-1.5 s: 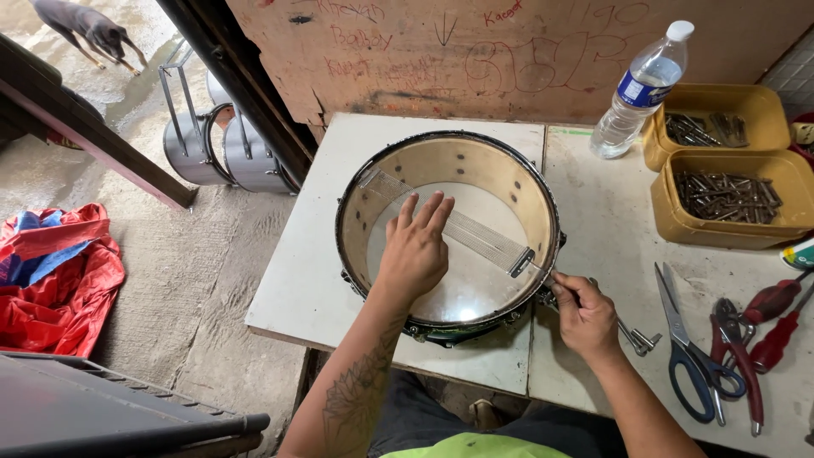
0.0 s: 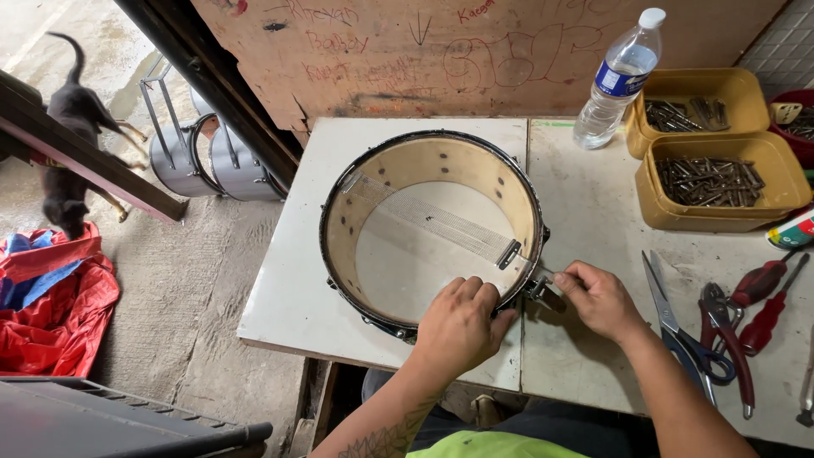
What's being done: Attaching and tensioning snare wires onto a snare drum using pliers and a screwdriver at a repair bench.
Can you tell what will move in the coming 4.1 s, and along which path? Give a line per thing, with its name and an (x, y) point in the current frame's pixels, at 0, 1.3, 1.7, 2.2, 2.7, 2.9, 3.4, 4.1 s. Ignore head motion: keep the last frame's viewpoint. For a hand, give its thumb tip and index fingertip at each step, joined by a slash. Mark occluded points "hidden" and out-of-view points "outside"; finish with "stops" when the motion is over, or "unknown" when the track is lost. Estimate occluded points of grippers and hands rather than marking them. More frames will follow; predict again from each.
left hand: (512, 315)/(487, 311) (507, 318)/(484, 315) (512, 317)/(489, 310) (436, 241)/(448, 212) (434, 261)/(439, 229) (425, 279)/(428, 246) (420, 286)/(418, 263) (425, 282)/(416, 279)
right hand: (557, 277)/(564, 292) (543, 273)/(541, 289) (542, 270)/(544, 288) (543, 267)/(540, 290) stops

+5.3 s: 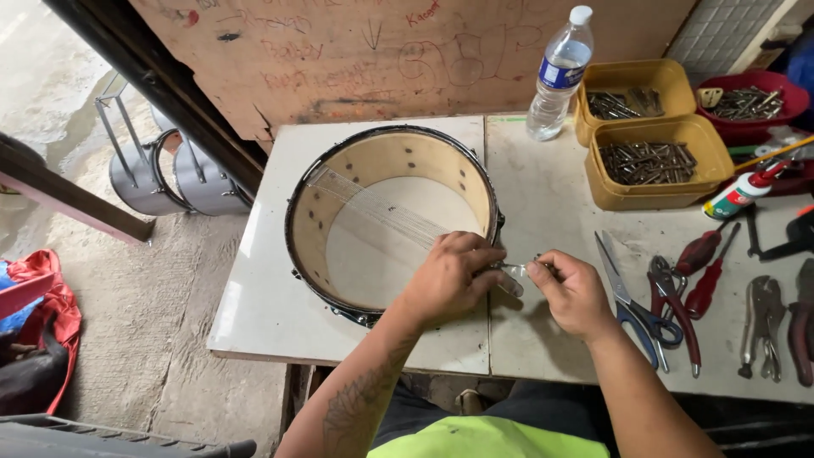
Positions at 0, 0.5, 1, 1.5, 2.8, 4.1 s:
left hand: (503, 277)/(501, 257) (499, 266)/(502, 267) stops
right hand: (530, 260)/(533, 281) (520, 286)/(510, 300) (507, 281)/(517, 299) (506, 281)/(520, 300) (494, 244)/(489, 238) (509, 271)/(518, 284)

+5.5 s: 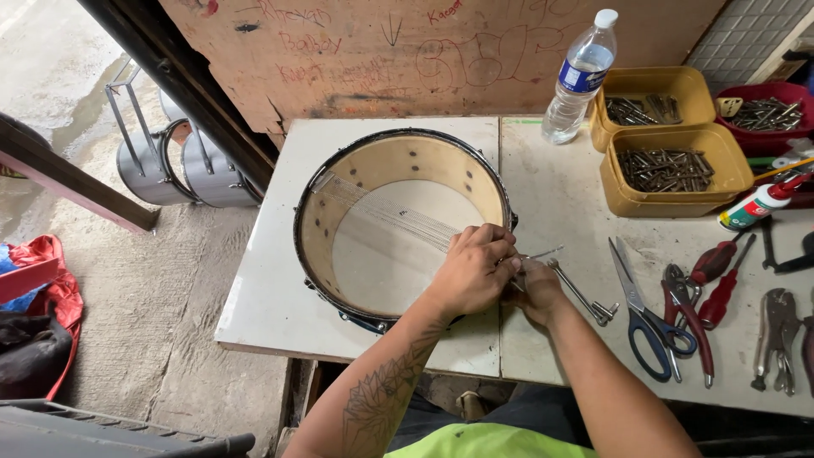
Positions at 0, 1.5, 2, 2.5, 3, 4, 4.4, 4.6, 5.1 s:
blue snare drum: (403, 228) (403, 228) (404, 227) (404, 227) (404, 226) (403, 229) (403, 230) (404, 229) (429, 241)
left hand: (517, 264)/(512, 263) (517, 266)/(512, 263) (518, 264)/(514, 262) (518, 263)/(514, 261) (516, 264)/(513, 262) (520, 267)/(512, 266) (501, 302)/(471, 278) (479, 308)/(455, 300) (468, 216)/(427, 219)
right hand: (491, 301)/(497, 278) (527, 281)/(523, 289) (504, 293)/(510, 262) (512, 285)/(512, 265) (513, 278)/(513, 267) (514, 295)/(521, 275) (544, 327)/(543, 314) (546, 333)/(544, 322) (554, 326)/(550, 316)

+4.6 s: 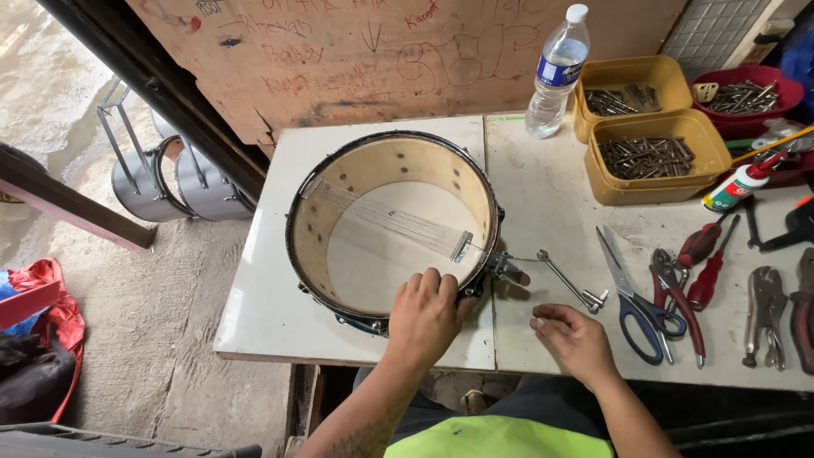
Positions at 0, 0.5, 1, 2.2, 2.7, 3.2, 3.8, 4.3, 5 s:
blue snare drum: (392, 229) (411, 237) (406, 230) (403, 223) (400, 213) (411, 215) (405, 217) (400, 220) (397, 221)
red-handled cutting pliers: (670, 293) (670, 293) (670, 293) (670, 293) (670, 293) (670, 293) (678, 295) (786, 241) (615, 275)
left hand: (469, 302)/(445, 296) (445, 210)/(408, 216) (399, 158)/(371, 170) (405, 151)/(364, 172) (388, 140)/(347, 166) (395, 148)/(358, 169) (407, 146)/(367, 167) (401, 144)/(363, 166) (395, 151)/(357, 167)
right hand: (538, 324)/(536, 313) (545, 316)/(541, 307) (518, 216)/(528, 207) (604, 181)/(598, 171) (649, 285)/(650, 281) (635, 291)/(638, 281) (701, 324)/(703, 342) (804, 309)/(781, 349) (615, 344)/(606, 340)

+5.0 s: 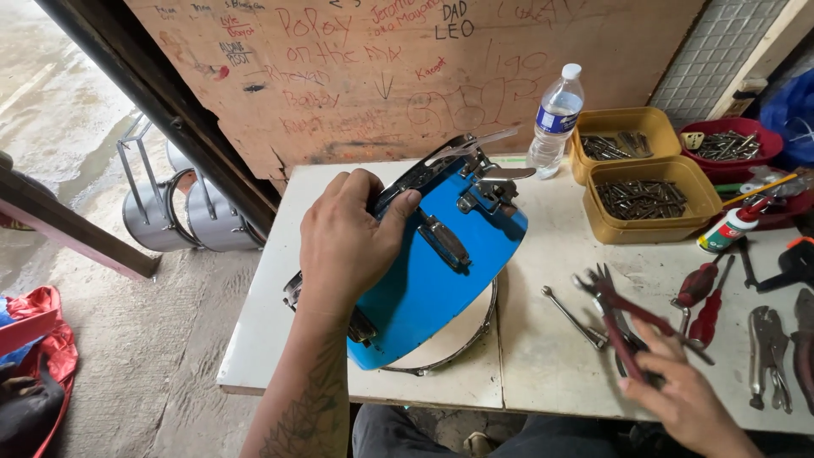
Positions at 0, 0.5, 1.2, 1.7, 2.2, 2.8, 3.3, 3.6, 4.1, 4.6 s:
blue snare drum: (412, 257) (411, 255) (407, 254) (409, 256) (408, 255) (411, 256) (413, 260) (422, 266) (429, 273) (432, 272)
red-handled cutting pliers: (618, 313) (580, 353) (573, 354) (572, 356) (585, 368) (516, 395) (564, 322) (649, 225) (646, 219) (638, 216)
left hand: (412, 193)/(376, 206) (413, 190)/(385, 189) (408, 191)/(379, 191) (410, 196)/(381, 193) (409, 196)/(381, 194) (414, 198)/(384, 195) (423, 203)/(392, 199) (447, 218)/(416, 214) (469, 230)/(435, 228) (475, 229)/(442, 228)
right hand: (621, 382)/(612, 378) (613, 351)/(601, 370) (601, 317)/(597, 310) (572, 328)/(575, 316) (646, 354)/(648, 349) (583, 349)/(550, 343) (624, 297)/(595, 268) (781, 204)/(719, 148) (776, 193)/(731, 140) (759, 178)/(708, 143)

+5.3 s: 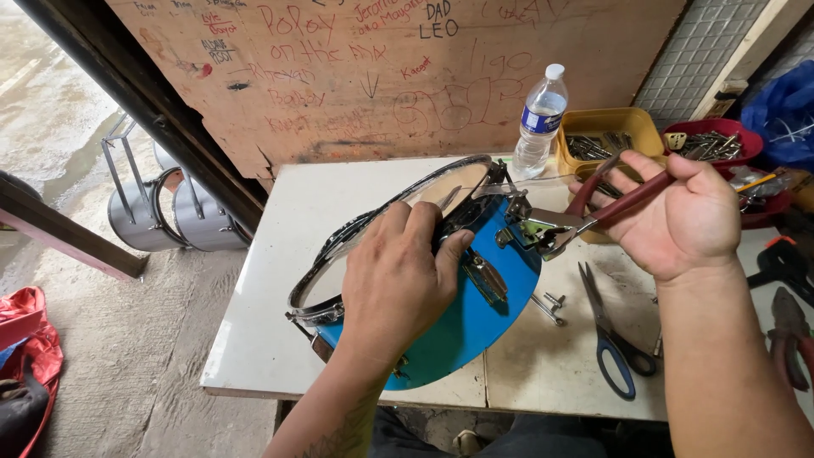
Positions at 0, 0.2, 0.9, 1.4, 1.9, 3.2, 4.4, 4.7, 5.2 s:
blue snare drum: (417, 272) (415, 269) (414, 260) (410, 260) (403, 258) (385, 229) (373, 241) (369, 246) (369, 246)
red-handled cutting pliers: (595, 214) (590, 218) (597, 225) (596, 230) (526, 294) (553, 327) stops
left hand: (467, 238)/(434, 229) (473, 241)/(441, 230) (477, 243)/(445, 238) (465, 239)/(433, 237) (451, 228)/(419, 223) (360, 151)/(353, 174) (330, 153)/(337, 183) (321, 164)/(330, 194) (320, 168)/(332, 195)
right hand: (669, 157)/(615, 151) (658, 160)/(623, 138) (634, 187)/(621, 174) (628, 206)/(637, 190) (478, 303)/(536, 307) (525, 245)/(521, 244) (438, 124)/(451, 158) (429, 131)/(443, 159) (430, 133)/(445, 166)

